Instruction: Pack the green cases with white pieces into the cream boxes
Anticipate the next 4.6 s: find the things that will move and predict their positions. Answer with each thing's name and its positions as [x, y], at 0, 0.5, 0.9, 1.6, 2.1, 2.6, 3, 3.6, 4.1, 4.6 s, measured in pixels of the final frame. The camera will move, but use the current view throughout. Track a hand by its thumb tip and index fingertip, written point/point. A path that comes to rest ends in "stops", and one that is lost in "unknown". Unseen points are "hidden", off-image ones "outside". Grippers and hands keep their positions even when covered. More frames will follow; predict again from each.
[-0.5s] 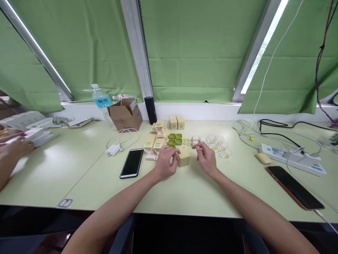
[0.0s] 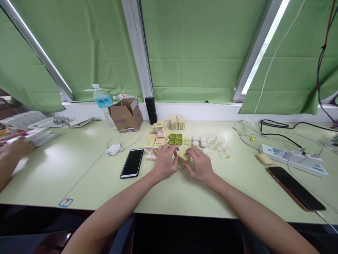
cream box with green label: [183, 157] [184, 154] [193, 128] [190, 125] [187, 121] stops
left hand: [176, 157]/[179, 152] [175, 156]/[178, 155] [174, 154]/[178, 153] [177, 156]/[180, 156] [176, 156]/[181, 155] [177, 158]/[182, 158] [177, 159]/[181, 158] [170, 153]/[172, 154] [173, 150]/[171, 143] [174, 152]/[174, 144]
right hand: [184, 162]/[185, 156] [188, 162]/[187, 156] [196, 130]/[194, 125] [194, 130]/[191, 128] [184, 125]/[186, 124] [199, 130]/[195, 126] [189, 162]/[186, 160] [189, 158]/[187, 150] [186, 158]/[186, 153] [186, 158]/[184, 153]

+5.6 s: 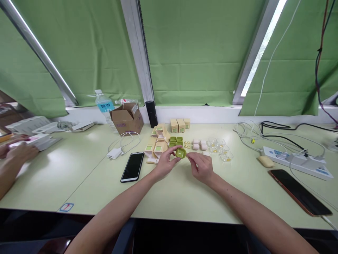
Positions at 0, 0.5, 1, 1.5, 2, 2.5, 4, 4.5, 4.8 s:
green case: [180, 153] [182, 155] [183, 159] [184, 161] [183, 156] stops
left hand: [180, 158]/[182, 147] [182, 159]/[185, 147] [182, 162]/[186, 150] [185, 164]/[186, 154] [183, 158]/[181, 151] [184, 159]/[179, 154] [182, 157]/[186, 151] stops

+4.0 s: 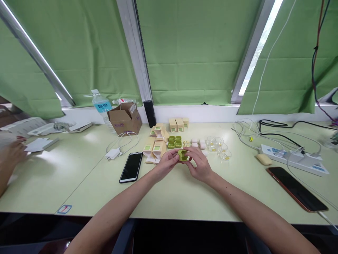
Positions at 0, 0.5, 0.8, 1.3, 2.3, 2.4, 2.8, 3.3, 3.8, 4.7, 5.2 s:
green case: [183, 155] [182, 156] [182, 156] [181, 155] [176, 147] [175, 148] [176, 149] [180, 152] [182, 154] [180, 155] [177, 152]
white rounded piece: [205, 152] [205, 152] [205, 152] [205, 152] [202, 149] [202, 149] [190, 149] [187, 153] [187, 154] [185, 155] [181, 155]
left hand: [180, 156]/[185, 151] [179, 157]/[186, 152] [179, 157]/[185, 152] [179, 157]/[185, 152] [173, 149]/[175, 145] [173, 149]/[175, 145] [175, 150]/[176, 145] [179, 153]/[178, 149] [182, 156]/[180, 147] [182, 160]/[183, 147] [183, 156]/[182, 148]
right hand: [186, 159]/[182, 157] [186, 161]/[180, 157] [186, 159]/[179, 157] [186, 159]/[180, 158] [202, 151]/[202, 150] [198, 148]/[199, 146] [190, 149]/[190, 148] [187, 152]/[186, 153] [186, 154]/[184, 154] [184, 155]/[181, 156] [183, 160]/[184, 151]

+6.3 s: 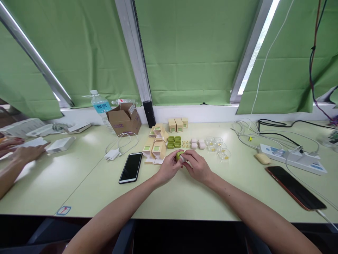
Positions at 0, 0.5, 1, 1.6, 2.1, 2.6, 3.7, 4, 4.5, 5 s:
green case: [178, 156] [178, 157] [178, 156] [176, 149] [173, 147] [172, 147] [180, 153] [182, 155] [182, 156] [185, 155]
white rounded piece: [182, 159] [181, 159] [180, 158] [179, 151] [176, 148] [175, 148] [183, 157] hidden hidden hidden
clear plastic cover: [222, 155] [222, 155] [222, 155] [222, 155] [222, 155] [192, 152] [186, 158] [185, 160] stops
left hand: [185, 158]/[186, 152] [187, 161]/[186, 152] [184, 160]/[187, 155] [178, 154]/[180, 146] [174, 151]/[175, 143] [174, 151]/[174, 142] [179, 157]/[181, 147] [182, 160]/[184, 150] [181, 161]/[185, 152] [177, 157]/[179, 148]
right hand: [185, 161]/[180, 157] [186, 160]/[179, 154] [184, 162]/[178, 154] [187, 156]/[184, 149] [230, 157]/[226, 156] [195, 157]/[194, 157] [186, 162]/[184, 149] stops

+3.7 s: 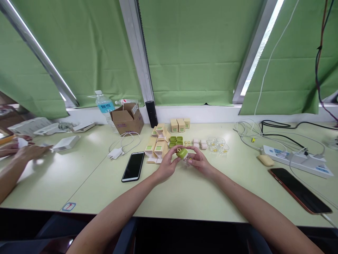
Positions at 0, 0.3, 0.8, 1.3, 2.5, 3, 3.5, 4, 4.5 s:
green case: [182, 153] [184, 155] [184, 156] [187, 155] [186, 160] stops
clear plastic cover: [188, 158] [187, 160] [186, 161] [188, 161] [185, 165] [186, 164] [186, 164] hidden hidden
cream box with green label: [162, 131] [162, 131] [162, 131] [162, 131] [162, 131] [163, 128] [189, 137] [192, 145] [186, 148]
left hand: [181, 157]/[183, 147] [183, 160]/[186, 150] [183, 161]/[187, 152] [179, 157]/[181, 148] [164, 135]/[157, 128] [165, 132]/[159, 125] [182, 150]/[182, 140] [181, 155]/[185, 146] [182, 156]/[184, 148]
right hand: [188, 162]/[186, 149] [188, 163]/[186, 149] [188, 163]/[187, 148] [186, 162]/[188, 149] [188, 169]/[185, 149] [189, 156]/[190, 143] [186, 161]/[186, 144] [195, 156]/[192, 144] [192, 158]/[188, 147]

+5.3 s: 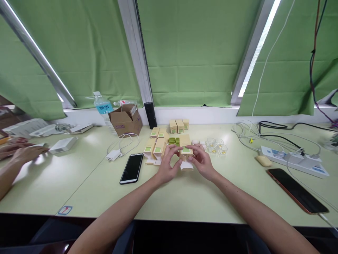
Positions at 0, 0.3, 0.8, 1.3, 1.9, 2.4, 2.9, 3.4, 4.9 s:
green case: [185, 164] [185, 164] [185, 164] [185, 164] [185, 164] [185, 164] [185, 164] [185, 164] [191, 156]
cream box with green label: [186, 150] [187, 149] [185, 149] [183, 151] [184, 151] [184, 151] [184, 151] [184, 151] [179, 155]
left hand: [181, 160]/[183, 149] [186, 167]/[184, 146] [183, 161]/[182, 147] [181, 159]/[179, 150] [180, 158]/[179, 149] [183, 159]/[180, 150] [183, 159]/[180, 151] [182, 157]/[183, 151] [179, 162]/[173, 145]
right hand: [189, 157]/[186, 148] [190, 155]/[188, 146] [190, 158]/[186, 148] [188, 160]/[184, 149] [186, 161]/[184, 149] [186, 160]/[184, 150] [186, 159]/[184, 150] [186, 159]/[183, 151] [192, 163]/[191, 153]

